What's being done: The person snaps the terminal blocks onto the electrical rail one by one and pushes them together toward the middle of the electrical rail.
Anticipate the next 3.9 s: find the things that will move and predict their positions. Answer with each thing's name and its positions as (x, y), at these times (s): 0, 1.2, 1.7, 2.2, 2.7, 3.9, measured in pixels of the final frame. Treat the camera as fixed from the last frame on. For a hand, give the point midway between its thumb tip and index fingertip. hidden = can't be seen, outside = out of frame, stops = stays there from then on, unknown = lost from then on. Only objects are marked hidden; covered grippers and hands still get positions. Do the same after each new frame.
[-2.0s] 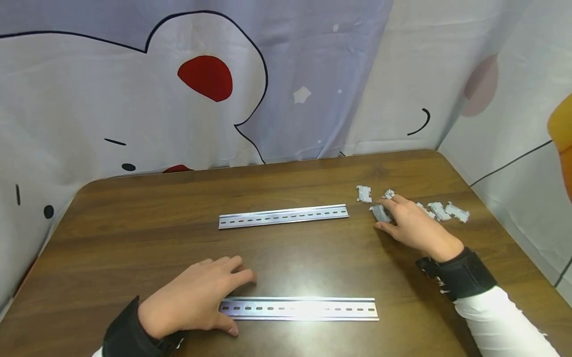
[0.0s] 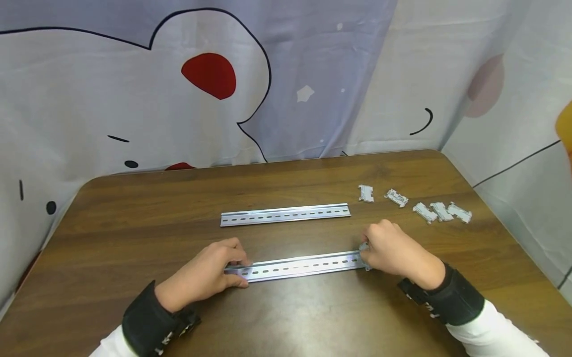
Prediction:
gray terminal block: (366, 256) (364, 256) (343, 259) (307, 263) (281, 266) (282, 266)
left hand: (248, 274) (233, 274) stops
right hand: (365, 249) (361, 248) (337, 250) (300, 258) (276, 261) (323, 208)

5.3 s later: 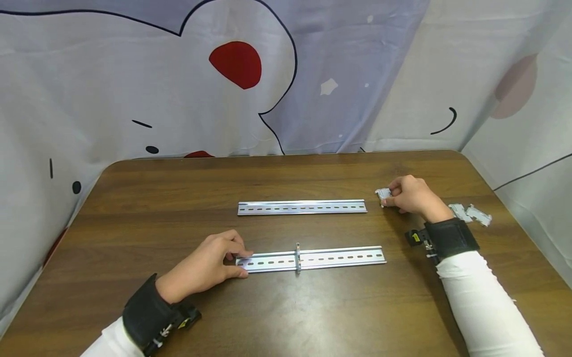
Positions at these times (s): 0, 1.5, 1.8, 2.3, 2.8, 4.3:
gray terminal block: (384, 196) (402, 249) (407, 257) (395, 258) (384, 253) (381, 252)
right hand: (379, 196) (395, 240) (396, 247) (385, 249) (379, 241) (377, 244)

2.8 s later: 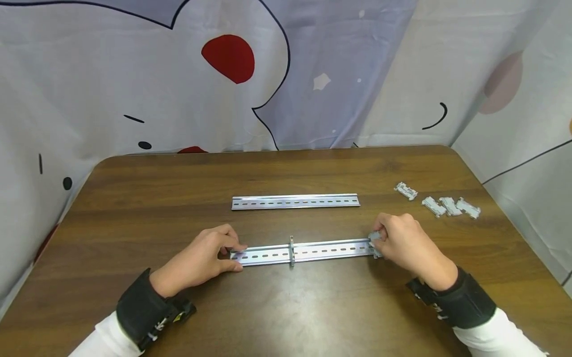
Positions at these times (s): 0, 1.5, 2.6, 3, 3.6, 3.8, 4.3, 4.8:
gray terminal block: (375, 245) (372, 245) (370, 244) (368, 245) (362, 245) (360, 246) (353, 247) (350, 247)
right hand: (371, 234) (368, 237) (368, 236) (365, 236) (358, 237) (358, 237) (351, 238) (348, 239)

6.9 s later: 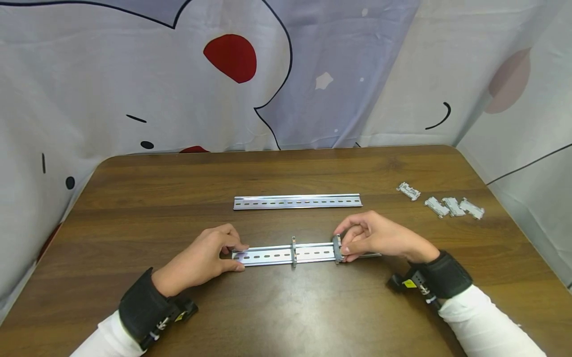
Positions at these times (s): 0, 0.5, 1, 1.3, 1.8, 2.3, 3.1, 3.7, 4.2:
gray terminal block: (337, 249) (332, 249) (327, 249) (324, 249) (319, 248) (310, 249) (298, 250) stops
right hand: (335, 242) (331, 241) (325, 241) (322, 241) (317, 241) (307, 242) (297, 244) (294, 244) (297, 236)

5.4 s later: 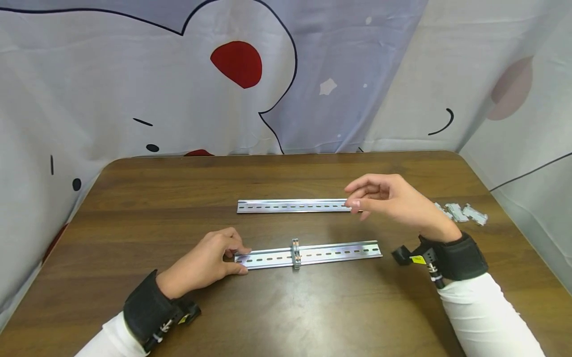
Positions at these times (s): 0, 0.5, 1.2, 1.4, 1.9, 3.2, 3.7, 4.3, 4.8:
right hand: (346, 200) (366, 187) (384, 176) (388, 175) (400, 177) (407, 183) (404, 191) stops

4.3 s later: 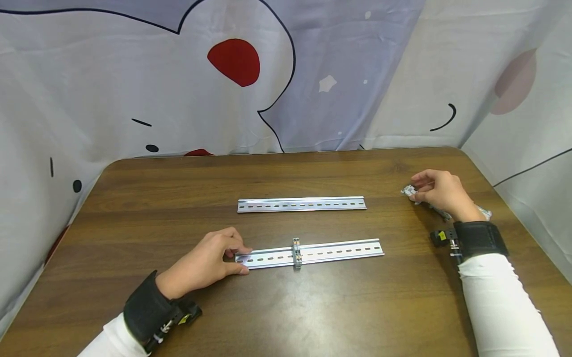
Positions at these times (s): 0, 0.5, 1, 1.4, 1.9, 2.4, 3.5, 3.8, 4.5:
gray terminal block: (411, 193) (413, 193) (412, 191) (413, 191) (411, 191) (410, 192) (402, 196) (401, 196) (400, 200)
right hand: (404, 190) (406, 188) (404, 188) (403, 189) (406, 188) (404, 188) (396, 191) (395, 191) (392, 195)

